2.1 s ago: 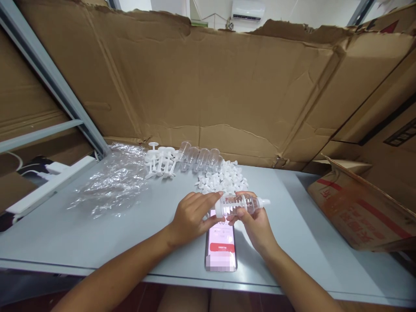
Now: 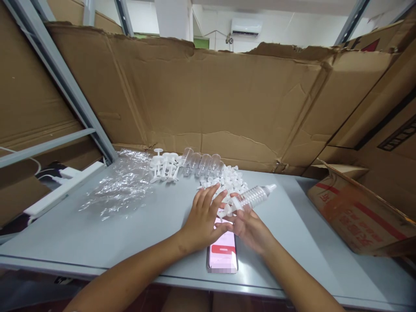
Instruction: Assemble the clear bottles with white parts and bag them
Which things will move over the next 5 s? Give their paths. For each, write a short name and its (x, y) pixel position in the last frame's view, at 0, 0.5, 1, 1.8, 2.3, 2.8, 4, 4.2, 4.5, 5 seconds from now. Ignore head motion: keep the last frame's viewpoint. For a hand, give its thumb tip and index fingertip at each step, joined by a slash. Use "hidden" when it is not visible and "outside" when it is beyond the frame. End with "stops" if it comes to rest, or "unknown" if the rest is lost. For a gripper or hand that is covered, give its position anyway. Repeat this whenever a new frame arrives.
clear syringe bottle with white plunger and tip: (250, 198) (247, 188) (238, 191) (246, 196) (202, 249) (243, 209) (242, 203) (239, 200) (230, 211) (222, 211)
clear plastic bag: (118, 191) (118, 191) (123, 186) (179, 178) (182, 194) (188, 176) (207, 167) (204, 167) (203, 173) (202, 172)
left hand: (232, 225)/(227, 194) (172, 195)/(172, 182) (115, 196)/(114, 195) (176, 180)/(178, 180) (171, 200)/(174, 201) (177, 198)/(191, 189) (211, 196)/(209, 178) (204, 189)/(203, 176) (200, 186)/(201, 175) (205, 193)/(210, 181)
right hand: (238, 209)/(233, 191) (236, 203)/(233, 192) (229, 209)/(226, 197) (232, 217)/(227, 198) (212, 242)/(196, 229) (228, 247)/(211, 196) (235, 226)/(227, 194) (234, 222)/(227, 198) (236, 232)/(225, 210) (229, 229)/(223, 209)

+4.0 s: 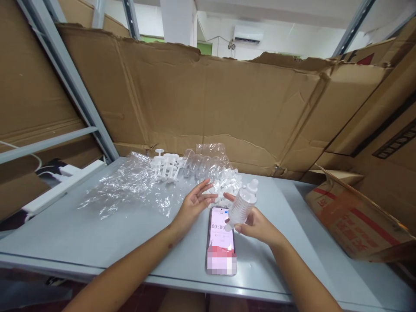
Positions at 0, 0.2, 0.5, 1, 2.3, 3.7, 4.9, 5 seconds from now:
clear syringe bottle with white plunger and tip: (242, 205) (239, 202) (230, 213) (222, 213) (229, 201) (226, 196) (220, 193) (221, 193)
clear plastic bag: (209, 169) (206, 169) (204, 175) (204, 174) (209, 178) (212, 182) (217, 184) (220, 184)
left hand: (212, 198)/(210, 180) (204, 191)/(204, 177) (201, 187)/(202, 176) (205, 194)/(210, 183) (220, 215)/(223, 191) (220, 218)/(227, 195) (207, 190)/(208, 191) (212, 193)/(211, 194)
right hand: (235, 228)/(227, 196) (234, 224)/(227, 200) (236, 234)/(225, 212) (228, 230)/(223, 211) (238, 202)/(231, 199) (236, 213)/(239, 186) (235, 206)/(234, 189) (236, 205)/(234, 190)

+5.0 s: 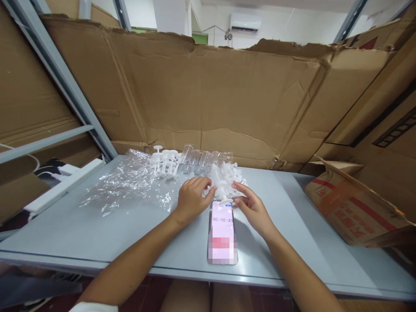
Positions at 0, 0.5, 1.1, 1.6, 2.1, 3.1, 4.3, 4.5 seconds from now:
clear syringe bottle with white plunger and tip: (221, 186) (224, 185) (221, 189) (234, 181) (249, 180) (229, 181) (227, 192) (225, 186)
clear plastic bag: (219, 177) (221, 179) (223, 189) (235, 175) (254, 163) (242, 160) (251, 174) (244, 176)
left hand: (211, 187)/(211, 188) (217, 192)/(217, 194) (202, 180)/(194, 169) (201, 180)/(192, 168) (206, 190)/(213, 180) (200, 185)/(210, 176) (210, 191)/(220, 187) (198, 182)/(213, 179)
right hand: (235, 198)/(233, 183) (237, 196)/(240, 177) (250, 180)/(249, 167) (256, 154)/(253, 135) (275, 127)/(273, 98) (284, 147)/(287, 125) (249, 186)/(243, 168) (247, 181)/(245, 169)

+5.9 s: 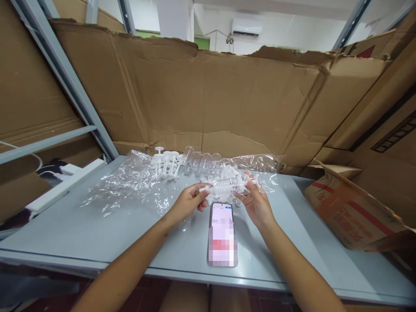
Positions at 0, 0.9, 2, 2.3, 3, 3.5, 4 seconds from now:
clear syringe bottle with white plunger and tip: (227, 186) (231, 184) (230, 184) (221, 186) (191, 177) (189, 175) (172, 172)
clear plastic bag: (242, 175) (241, 175) (245, 175) (234, 180) (211, 171) (204, 170) (184, 171)
left hand: (209, 191)/(211, 186) (207, 196)/(204, 200) (188, 194)/(188, 182) (215, 219)/(218, 195) (187, 176)/(192, 179) (183, 174)/(189, 176) (160, 166)/(181, 166)
right hand: (250, 181)/(249, 173) (256, 178)/(255, 172) (255, 179)/(254, 174) (245, 183)/(243, 178) (251, 181)/(245, 176) (243, 188)/(244, 190) (233, 200)/(230, 197)

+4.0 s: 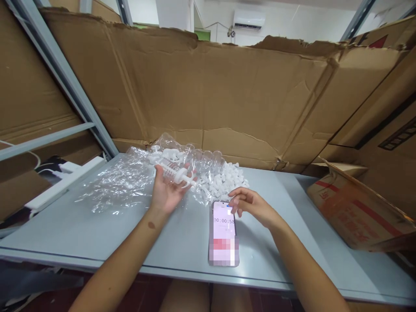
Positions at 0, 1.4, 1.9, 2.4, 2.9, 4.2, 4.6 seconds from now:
clear syringe bottle with white plunger and tip: (172, 171) (186, 183) (190, 185) (190, 185) (195, 190) (198, 192) (202, 195)
clear plastic bag: (184, 169) (193, 188) (197, 192) (198, 192) (205, 198) (210, 202) (214, 206)
small white nozzle tips: hidden (245, 195) (228, 220) (225, 211) (225, 206) (217, 201) hidden
left hand: (160, 164)/(181, 165) (181, 171)/(189, 175) (184, 173)/(191, 175) (184, 173)/(191, 175) (187, 177)/(199, 180) (191, 177)/(203, 180) (196, 179)/(208, 183)
right hand: (234, 199)/(232, 196) (241, 196)/(239, 198) (234, 218)/(226, 219) (231, 214)/(224, 216) (229, 208)/(226, 207) (225, 207)/(227, 186) (227, 199)/(229, 189)

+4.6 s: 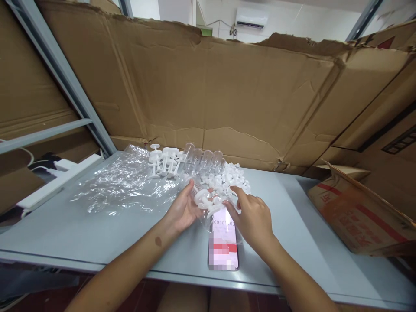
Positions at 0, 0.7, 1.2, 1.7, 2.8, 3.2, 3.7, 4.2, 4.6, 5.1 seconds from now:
clear syringe bottle with white plunger and tip: (202, 196) (196, 188) (207, 185) (230, 198) (248, 200) (241, 198) (231, 205) (241, 206) (263, 200) (266, 196)
clear plastic bag: (214, 208) (217, 195) (225, 187) (253, 191) (253, 175) (235, 179) (234, 205) (237, 204) (244, 186) (249, 194)
left hand: (196, 180)/(208, 184) (179, 178)/(196, 176) (197, 184)/(202, 181) (198, 184)/(215, 196) (217, 204)/(227, 198) (225, 216)/(228, 199) (221, 204)/(221, 194) (219, 200)/(219, 194) (204, 192)/(199, 175) (216, 202)/(219, 203)
right hand: (228, 201)/(231, 190) (235, 200)/(235, 189) (250, 186)/(248, 188) (281, 179)/(276, 180) (253, 190)/(245, 182) (245, 206)/(241, 192) (235, 215)/(228, 197) (237, 221)/(235, 204) (259, 212)/(255, 196) (266, 207)/(259, 189)

